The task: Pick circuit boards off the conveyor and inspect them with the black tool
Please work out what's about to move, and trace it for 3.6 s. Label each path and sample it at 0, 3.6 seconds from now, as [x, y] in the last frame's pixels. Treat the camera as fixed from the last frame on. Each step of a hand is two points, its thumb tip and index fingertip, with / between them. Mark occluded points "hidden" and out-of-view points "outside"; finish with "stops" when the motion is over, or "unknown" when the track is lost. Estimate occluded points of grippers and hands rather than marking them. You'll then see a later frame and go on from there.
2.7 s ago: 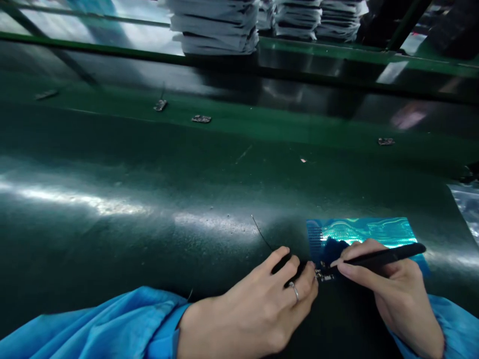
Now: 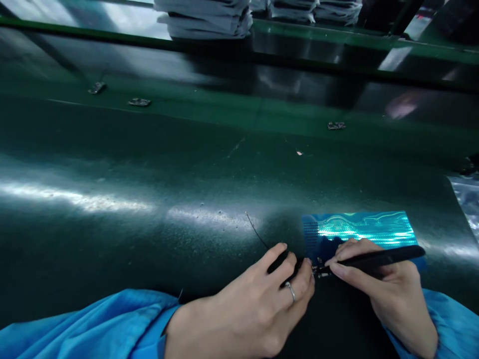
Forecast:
small circuit board with wire: [320, 270] [141, 37]
left hand: [296, 304]/[319, 283] [311, 177]/[315, 165]

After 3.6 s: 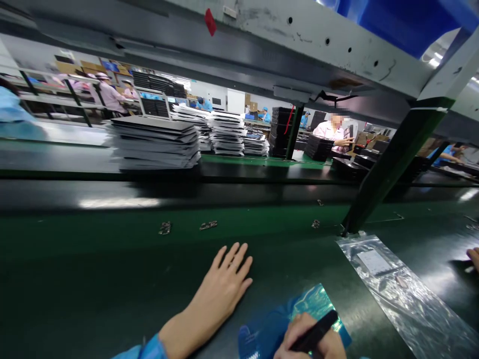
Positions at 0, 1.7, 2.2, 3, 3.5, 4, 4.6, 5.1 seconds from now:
black tweezers: hidden [236, 302] [219, 346] [250, 309] [303, 312] [300, 322] [298, 326] [295, 324]

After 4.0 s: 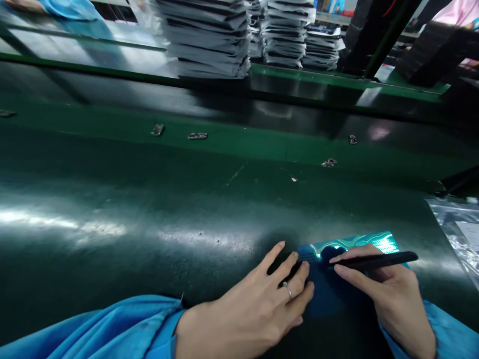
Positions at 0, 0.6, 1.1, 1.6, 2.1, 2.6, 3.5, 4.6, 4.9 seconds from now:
black tweezers: [372, 262] [368, 264] [365, 261] [366, 254] [361, 253] [359, 253] [373, 258] [361, 257] [343, 274]
small circuit board with wire: [329, 163] [329, 163] [329, 163] [329, 163] [295, 156] [294, 185] [293, 306] [295, 296] [290, 300]
left hand: [305, 318]/[318, 287] [304, 320]/[319, 286] [305, 317]/[319, 289] [297, 272]/[304, 251] [294, 163]/[289, 156] [293, 148]/[289, 142] [287, 321]/[288, 296] [275, 304]/[291, 290] [269, 334]/[293, 302]
right hand: [335, 264]/[335, 260] [330, 269]/[330, 263] [329, 265]/[331, 261] [336, 258]/[339, 257] [331, 255]/[335, 261] [331, 256]/[333, 260] [339, 258]/[344, 260] [328, 262]/[332, 263] [307, 281]/[313, 281]

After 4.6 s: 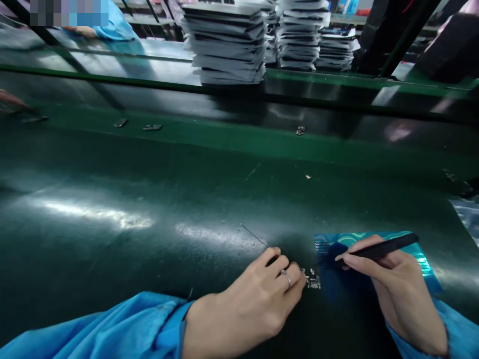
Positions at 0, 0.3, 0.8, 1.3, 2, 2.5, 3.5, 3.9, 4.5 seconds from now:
black tweezers: [376, 250] [358, 264] [358, 266] [357, 266] [357, 261] [391, 249] [382, 272] [379, 269] [383, 271]
small circuit board with wire: [311, 279] [302, 278] [295, 276] [292, 276] [293, 277] [295, 273] hidden hidden hidden
left hand: [291, 288]/[306, 279] [287, 313]/[308, 289] [291, 320]/[309, 293] [289, 321]/[309, 293] [294, 331]/[313, 296] [294, 327]/[314, 296] [312, 297]/[329, 280] stops
right hand: [343, 253]/[347, 256] [322, 269]/[327, 271] [320, 275]/[323, 274] [320, 276]/[323, 274] [324, 275]/[326, 269] [355, 255]/[355, 254] [344, 279]/[341, 271] [346, 273]/[345, 273] [347, 275]/[345, 272]

